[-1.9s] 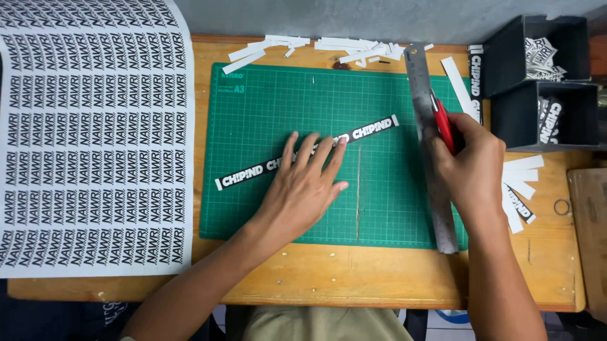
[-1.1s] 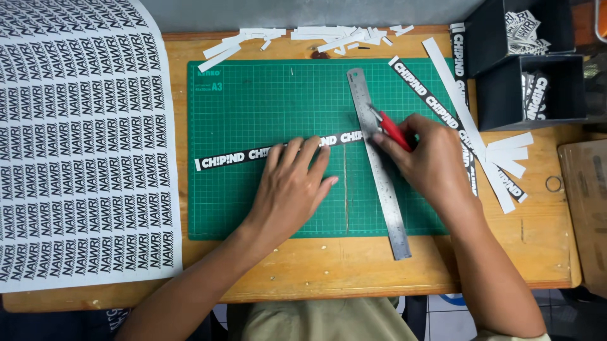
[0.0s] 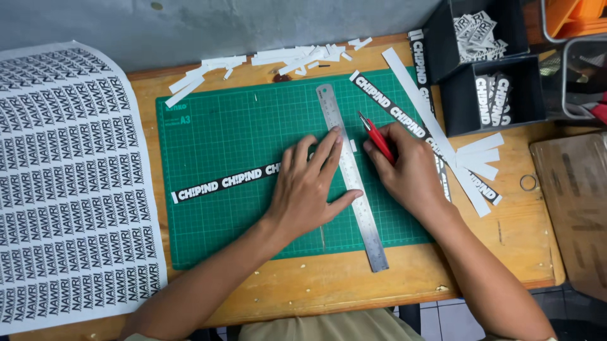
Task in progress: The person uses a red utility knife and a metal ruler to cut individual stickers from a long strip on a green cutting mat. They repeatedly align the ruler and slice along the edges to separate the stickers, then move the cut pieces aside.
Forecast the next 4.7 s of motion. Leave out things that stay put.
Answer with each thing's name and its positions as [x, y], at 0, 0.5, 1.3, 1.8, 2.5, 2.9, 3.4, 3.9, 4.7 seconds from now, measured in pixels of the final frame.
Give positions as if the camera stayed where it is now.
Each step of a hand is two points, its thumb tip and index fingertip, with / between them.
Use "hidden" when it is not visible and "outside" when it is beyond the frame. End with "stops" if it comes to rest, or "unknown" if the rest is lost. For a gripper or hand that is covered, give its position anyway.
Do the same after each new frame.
red utility knife: [377, 139] [379, 143] [377, 145] [378, 145] [378, 141] [369, 163] [360, 162] [390, 178] [364, 90]
small white paper offcut: hidden hidden hidden hidden hidden hidden hidden [358, 146] [296, 65]
left hand: [361, 192]/[341, 142] [359, 188]/[342, 136] [362, 191]/[342, 134] [363, 192]/[341, 136] [363, 192]/[344, 150] [362, 193]/[344, 150] [362, 194]/[346, 150] [363, 199]/[343, 157] [355, 186]/[338, 168]
right hand: [368, 149]/[377, 142] [369, 152]/[376, 143] [369, 153]/[376, 142] [369, 153]/[376, 140] [380, 165]/[381, 132] [380, 186]/[368, 139] [374, 191]/[363, 146] [394, 200]/[393, 158] [371, 109]/[362, 71]

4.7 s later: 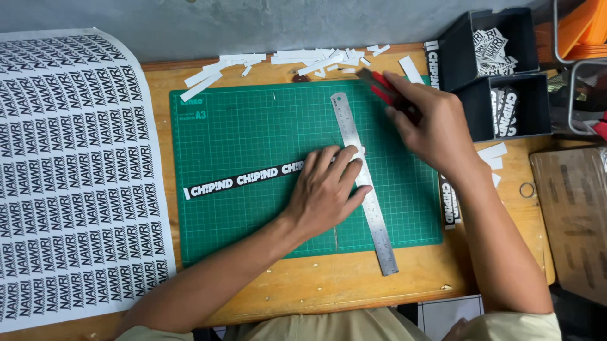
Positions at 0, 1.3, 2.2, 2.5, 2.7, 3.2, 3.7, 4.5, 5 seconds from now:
red utility knife: [387, 93] [387, 128] [355, 113] [364, 120] [362, 119] [345, 112] [341, 109] [356, 124] [365, 119]
metal ruler: [364, 184] [365, 183] [324, 189] [328, 192] [328, 192] [323, 192] [313, 185] [305, 177] [310, 171]
long black CHIPIND sticker strip: [273, 172] [273, 170] [271, 162] [278, 162] [277, 161] [265, 165] [265, 169] [261, 168] [266, 166]
left hand: [371, 186]/[356, 167] [366, 184]/[360, 157] [321, 198]/[309, 150] [330, 192]/[316, 154] [332, 190]/[317, 150] [326, 193]/[305, 151] [322, 194]/[298, 144] [314, 192]/[294, 136] [320, 184]/[298, 129]
right hand: [392, 111]/[386, 74] [383, 146]/[389, 121] [340, 142]/[362, 100] [347, 146]/[371, 108] [346, 145]/[370, 108] [330, 139]/[351, 99] [327, 133]/[348, 95] [340, 135]/[349, 127] [344, 130]/[351, 122]

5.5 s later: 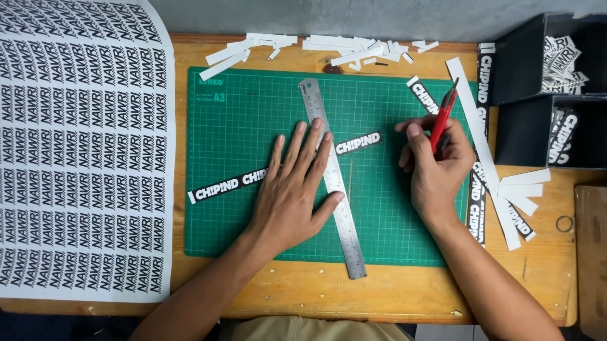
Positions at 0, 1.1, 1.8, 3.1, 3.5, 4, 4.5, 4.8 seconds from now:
red utility knife: [442, 118] [443, 118] [441, 118] [439, 118] [439, 118] [436, 118] [431, 119] [393, 126]
left hand: [343, 194]/[331, 135] [346, 194]/[325, 134] [346, 195]/[327, 133] [348, 193]/[327, 132] [349, 192]/[329, 136] [349, 192]/[333, 160] stops
right hand: [411, 125]/[414, 124] [411, 125]/[414, 123] [409, 126]/[414, 124] [412, 126]/[416, 134] [411, 126]/[416, 134] [406, 126]/[410, 125] [402, 126]/[407, 123] [384, 148]/[389, 125]

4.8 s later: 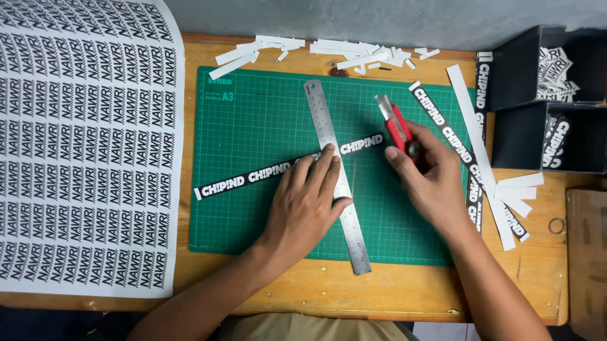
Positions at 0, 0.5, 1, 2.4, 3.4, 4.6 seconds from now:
red utility knife: [396, 128] [362, 172] [354, 167] [387, 171] [370, 168] [363, 173]
long black CHIPIND sticker strip: [288, 167] [287, 169] [285, 170] [266, 175] stops
right hand: [388, 149]/[392, 127] [366, 190]/[361, 154] [365, 190]/[353, 152] [390, 187]/[383, 139] [377, 183]/[361, 146] [364, 192]/[366, 158]

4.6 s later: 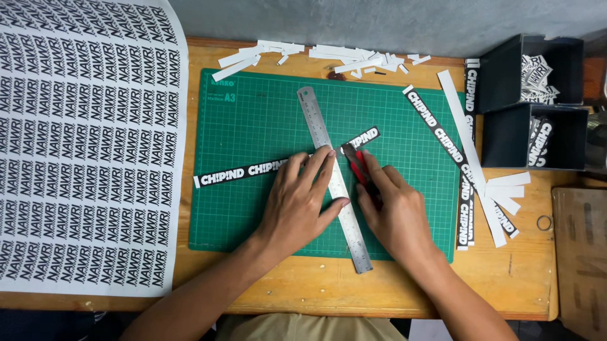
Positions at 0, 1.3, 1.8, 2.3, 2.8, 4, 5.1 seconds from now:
red utility knife: [360, 171] [374, 172] [374, 175] [393, 184] [555, 190] [362, 178] [356, 183]
metal ruler: [334, 179] [333, 180] [335, 180] [342, 184] [357, 189] [336, 186] [306, 187]
long black CHIPIND sticker strip: [266, 169] [265, 169] [269, 169] [275, 172] [293, 174] [273, 174] [290, 179]
single CHIPIND sticker: [360, 140] [359, 143] [364, 141] [383, 140] [575, 143] hidden hidden
left hand: [347, 200]/[333, 157] [345, 201]/[337, 153] [344, 201]/[347, 153] [358, 202]/[366, 150] [458, 192]/[523, 147] [343, 202]/[327, 148] [319, 206]/[306, 156]
right hand: [361, 189]/[363, 156] [372, 194]/[375, 156] [376, 190]/[366, 146] [389, 194]/[380, 150] [554, 204]/[569, 142] [363, 199]/[363, 152] [357, 200]/[356, 165]

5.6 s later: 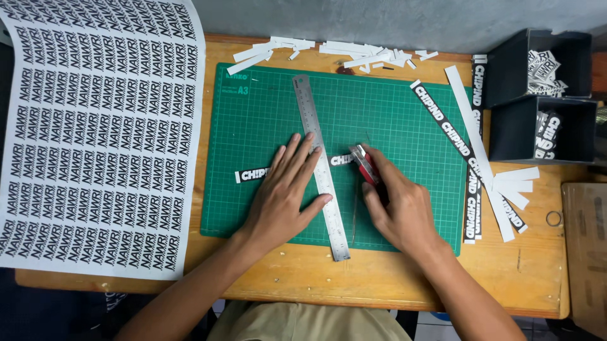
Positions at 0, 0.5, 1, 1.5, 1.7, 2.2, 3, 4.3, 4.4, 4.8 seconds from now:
red utility knife: [367, 169] [358, 178] [346, 184] [340, 184] [341, 184] [346, 180] [348, 180] [399, 167] [400, 167] [408, 166]
metal ruler: [321, 168] [321, 167] [314, 151] [310, 137] [311, 138] [317, 154] [321, 164] stops
long black CHIPIND sticker strip: [302, 166] [304, 164] [308, 167] [301, 160] [302, 158] [303, 156] stops
left hand: [332, 197]/[320, 149] [337, 195]/[321, 149] [331, 185]/[318, 138] [307, 154]/[309, 121] [313, 159]/[313, 130] [334, 196]/[324, 153] [340, 209]/[321, 152] stops
right hand: [368, 187]/[366, 151] [361, 197]/[355, 158] [355, 204]/[343, 169] [349, 201]/[335, 164] [347, 201]/[334, 163] [353, 201]/[339, 164] [355, 199]/[341, 163] [397, 167]/[392, 132] [398, 166]/[392, 131] [406, 161]/[402, 127]

